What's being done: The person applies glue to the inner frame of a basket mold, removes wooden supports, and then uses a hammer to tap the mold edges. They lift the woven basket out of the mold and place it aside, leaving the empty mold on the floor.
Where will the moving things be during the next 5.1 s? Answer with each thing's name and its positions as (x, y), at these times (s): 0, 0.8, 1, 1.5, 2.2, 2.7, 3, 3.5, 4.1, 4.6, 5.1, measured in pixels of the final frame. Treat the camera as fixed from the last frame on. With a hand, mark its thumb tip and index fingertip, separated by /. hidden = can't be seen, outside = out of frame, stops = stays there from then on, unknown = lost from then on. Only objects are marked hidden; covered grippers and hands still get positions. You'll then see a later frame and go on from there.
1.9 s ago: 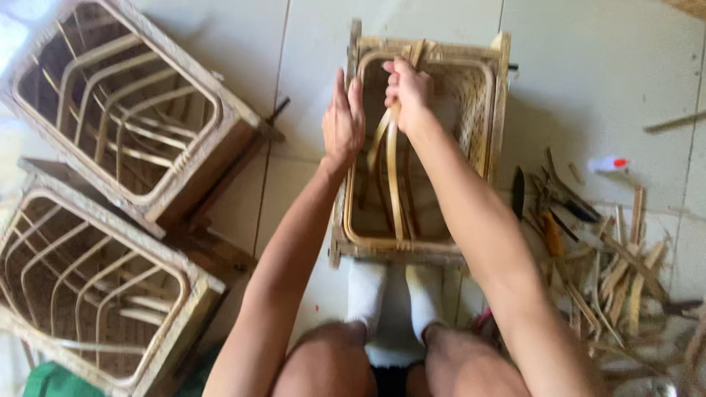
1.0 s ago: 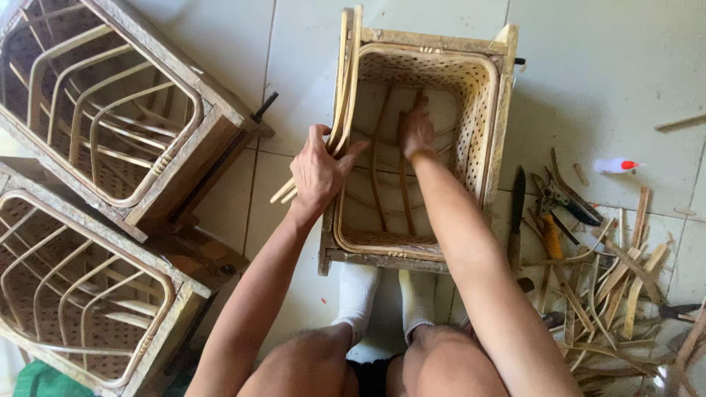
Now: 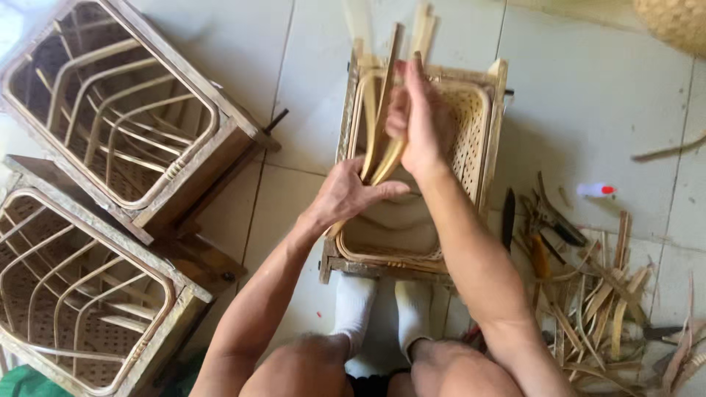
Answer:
bundle of long bamboo strips: (377, 138) (318, 117) (313, 115) (323, 124) (325, 134) (319, 119) (320, 125) (323, 118) (323, 129) (326, 129) (330, 124)
bundle of curved bamboo strips: (395, 221) (386, 166) (388, 150) (385, 174) (387, 164) (384, 170) (385, 195) (380, 195) (363, 152) (368, 154) (392, 123)
left hand: (397, 190)/(380, 171) (353, 170)/(324, 169) (349, 170)/(322, 169) (354, 173)/(326, 172) (353, 174)/(327, 170) (351, 171)/(327, 169) (350, 171)/(326, 169) (352, 172)/(326, 171) (356, 176)/(328, 175) (356, 176)/(327, 176) (363, 180)/(330, 177)
right hand: (421, 65)/(396, 72) (377, 151)/(386, 150) (378, 151)/(390, 148) (372, 167)/(383, 162) (372, 167)/(384, 165) (371, 181)/(386, 178) (372, 179)/(382, 179) (370, 212)/(381, 212) (356, 130)/(344, 139) (362, 133)/(361, 147) (381, 131)/(376, 152)

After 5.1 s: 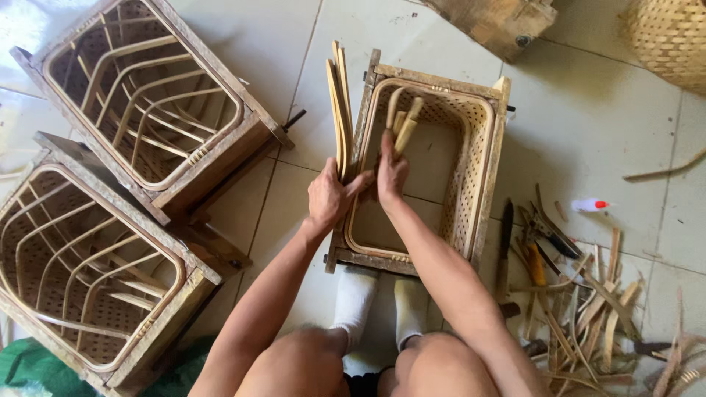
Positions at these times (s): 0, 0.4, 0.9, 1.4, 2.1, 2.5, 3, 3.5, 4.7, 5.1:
bundle of long bamboo strips: (342, 127) (339, 134) (341, 144) (338, 156) (314, 163) (267, 188) (241, 207) (221, 203) (311, 212) (322, 209)
bundle of curved bamboo strips: (397, 132) (460, 145) (424, 155) (405, 150) (411, 144) (444, 118) (344, 133) hidden hidden hidden
left hand: (369, 179)/(338, 175) (351, 164)/(343, 160) (353, 179)/(355, 153) (350, 178)/(361, 164) (311, 171)/(336, 159) (260, 202)/(287, 186) (212, 213)/(235, 210) (190, 211)/(218, 258) (279, 207)/(286, 179) (296, 212)/(300, 180)
right hand: (387, 139)/(381, 158) (455, 119)/(450, 128) (403, 137)/(397, 123) (383, 141)/(378, 131) (407, 122)/(392, 120) (419, 46)/(424, 61) (335, 149)/(347, 133) (285, 59)/(292, 46) (347, 147)/(336, 141) (344, 75)/(334, 46)

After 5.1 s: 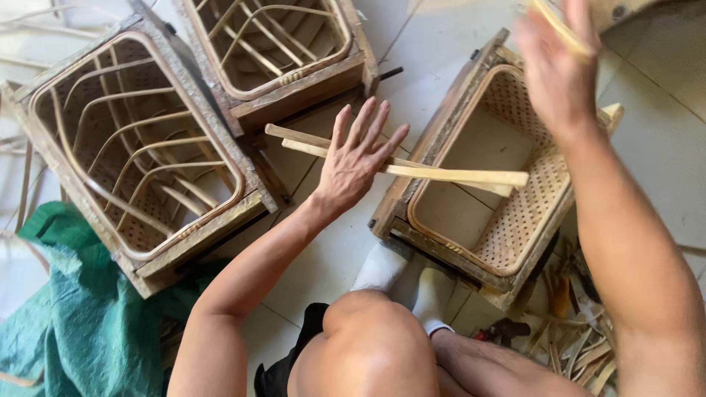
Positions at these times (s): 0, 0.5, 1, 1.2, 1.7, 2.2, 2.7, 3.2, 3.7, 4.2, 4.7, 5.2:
bundle of long bamboo strips: (395, 167) (425, 190) (637, 391) (552, 360) stops
wooden mold with woven basket: (494, 171) (494, 171) (494, 171) (494, 171) (494, 171) (494, 171) (497, 171) (498, 170) (502, 159) (502, 151) (504, 152) (508, 147)
dark T-shaped socket wrench: hidden hidden (528, 368) (528, 368) (528, 368) (528, 368) (528, 368) (528, 368) (528, 368) (528, 368) (528, 368) (497, 353)
left hand: (381, 157)/(406, 126) (443, 178)/(479, 150) (466, 263)/(491, 225) (445, 261)/(462, 228) (439, 251)/(437, 233) (457, 210)/(470, 172) (443, 176)/(443, 129) (450, 173)/(448, 128) (441, 241)/(468, 228) (439, 230)/(463, 215) (436, 235)/(455, 208) (436, 231)/(453, 206)
right hand: (530, 34)/outside (454, 239)/(450, 255) outside outside (553, 322)/(577, 310) (522, 263)/(546, 253) (523, 241)/(540, 234) (525, 240)/(528, 230) (503, 257)/(511, 249) (500, 246)/(499, 243) (554, 319)/(557, 313) (477, 348)/(476, 355)

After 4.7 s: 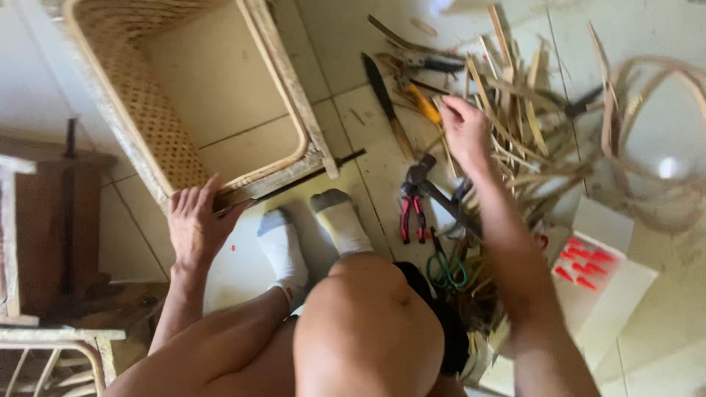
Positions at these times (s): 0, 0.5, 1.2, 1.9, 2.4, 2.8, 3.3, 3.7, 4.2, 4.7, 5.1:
wooden mold with woven basket: (193, 88) (195, 78) (202, 82) (201, 78) (202, 84) (206, 91) (213, 99) (213, 99) (213, 99) (208, 106) (205, 105)
dark-handled hammer: (436, 193) (436, 193) (436, 193) (436, 193) (436, 193) (436, 193) (432, 188) (429, 184) (376, 136) (231, 93) (304, 84)
dark T-shaped socket wrench: (462, 190) (461, 178) (415, 155) (371, 152) (390, 143) (385, 139) (369, 152) stops
left hand: (246, 204)/(217, 179) (248, 199)/(221, 176) (246, 195)/(220, 173) (247, 200)/(217, 179) (246, 200)/(220, 182) (244, 201)/(218, 181) (232, 208)/(211, 184) (242, 219)/(209, 200) (274, 196)/(265, 163) (266, 187)/(271, 158) (269, 192)/(255, 160)
right hand: (444, 110)/(444, 101) (450, 189)/(459, 192) (413, 162)/(417, 148) (380, 165)/(384, 153) (398, 151)/(393, 134) (399, 143)/(389, 128) (402, 163)/(406, 155) (439, 196)/(449, 186) (411, 134)/(415, 140) (301, 98)/(302, 94) (355, 96)/(351, 86)

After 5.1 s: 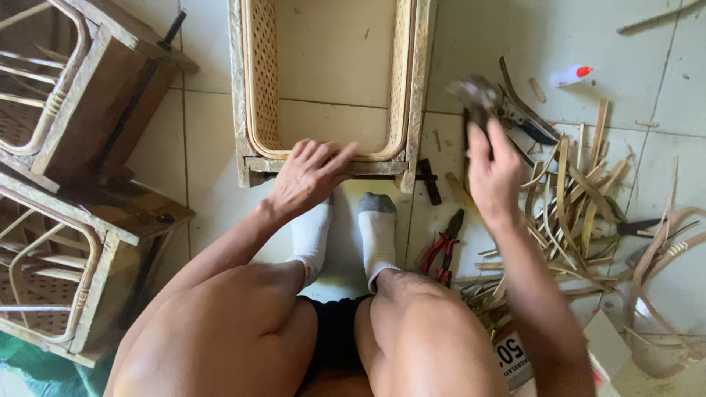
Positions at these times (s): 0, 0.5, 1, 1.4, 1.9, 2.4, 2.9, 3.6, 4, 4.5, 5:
wooden mold with woven basket: (330, 66) (339, 65) (340, 68) (337, 60) (323, 56) (320, 54) (337, 48) (339, 45) (332, 51) (333, 44) (337, 49)
dark-handled hammer: (479, 114) (517, 218) stops
dark T-shaped socket wrench: (428, 181) (428, 181) (428, 181) (465, 183) (420, 178) (409, 185) (422, 177) (431, 175) (433, 177) (440, 178) (431, 182)
left hand: (344, 176)/(354, 144) (338, 173)/(329, 135) (337, 174)/(329, 139) (319, 182)/(308, 138) (274, 184)/(264, 171) (265, 177)/(259, 190) (274, 177)/(264, 183) (272, 177)/(263, 178) (272, 181)/(264, 184) (270, 182)/(261, 191) (272, 180)/(260, 189)
right hand: (476, 133)/(474, 121) (506, 230)/(520, 218) (443, 201)/(458, 185) (466, 194)/(471, 178) (433, 188)/(425, 173) (398, 184)/(408, 191) (413, 193)/(422, 190) (412, 183)/(425, 169) (435, 186)/(432, 173) (431, 197)/(462, 199) (423, 198)/(433, 196)

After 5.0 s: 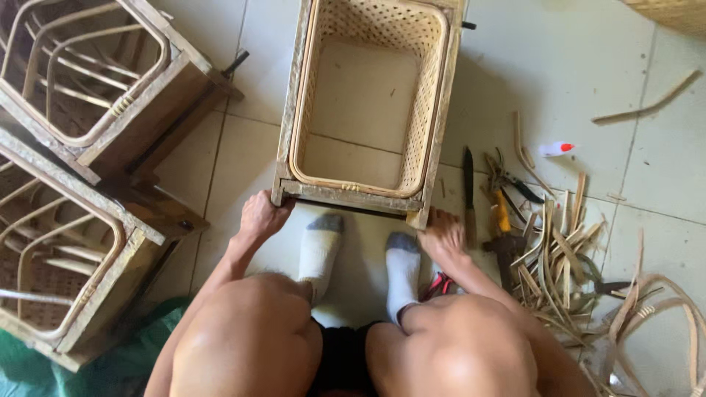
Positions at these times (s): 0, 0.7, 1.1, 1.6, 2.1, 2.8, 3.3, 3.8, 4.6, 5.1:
wooden mold with woven basket: (370, 94) (347, 98) (340, 93) (345, 89) (360, 98) (355, 111) (362, 115) (357, 123) (370, 130) (368, 127)
dark T-shaped socket wrench: (431, 218) (410, 222) (401, 219) (407, 216) (502, 116) (469, 39) (460, 59) (457, 56) (468, 55) (465, 56)
left hand: (295, 196)/(281, 203) (286, 195)/(275, 201) (281, 192)/(273, 195) (277, 191)/(267, 197) (277, 88)/(268, 76) outside outside outside/(333, 2) outside outside
right hand: (423, 232)/(432, 232) (402, 232)/(422, 241) (419, 241)/(421, 240) (404, 221)/(414, 217) (496, 126)/(498, 114) (470, 45)/(465, 42) (472, 61)/(464, 69) (463, 53)/(467, 67) (460, 40)/(466, 55) (456, 59)/(464, 59)

